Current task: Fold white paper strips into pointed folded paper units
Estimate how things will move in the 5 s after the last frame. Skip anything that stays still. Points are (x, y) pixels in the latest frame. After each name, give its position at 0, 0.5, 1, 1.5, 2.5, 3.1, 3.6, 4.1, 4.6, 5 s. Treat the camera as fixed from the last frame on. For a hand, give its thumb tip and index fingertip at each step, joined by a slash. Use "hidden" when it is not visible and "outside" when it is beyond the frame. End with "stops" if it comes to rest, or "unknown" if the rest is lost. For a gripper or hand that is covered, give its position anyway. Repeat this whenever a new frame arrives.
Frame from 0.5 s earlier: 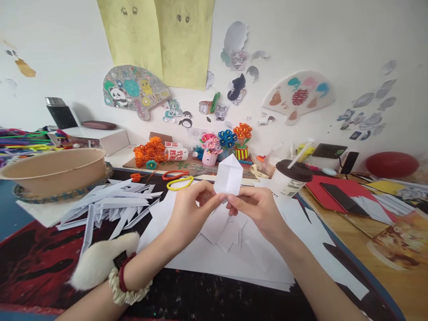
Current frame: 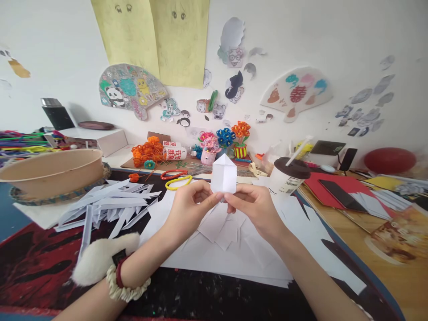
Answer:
pointed folded white paper unit: (224, 176) (225, 177) (225, 176) (228, 178) (234, 180) (236, 180) (238, 181) (225, 184) (222, 219) (220, 229)
left hand: (226, 193)/(216, 204) (227, 194)/(220, 204) (218, 191)/(220, 207) (218, 194)/(217, 211) (232, 201)/(226, 215) (230, 200)/(223, 215) (222, 195)/(219, 204) (216, 194)/(207, 204) (209, 214)/(204, 223) (206, 220)/(207, 220)
right hand: (224, 196)/(222, 199) (225, 196)/(225, 201) (225, 194)/(226, 198) (225, 196)/(225, 200) (228, 197)/(230, 201) (228, 194)/(232, 199) (226, 194)/(228, 202) (229, 194)/(221, 189) (226, 221)/(229, 223) (226, 223)/(228, 227)

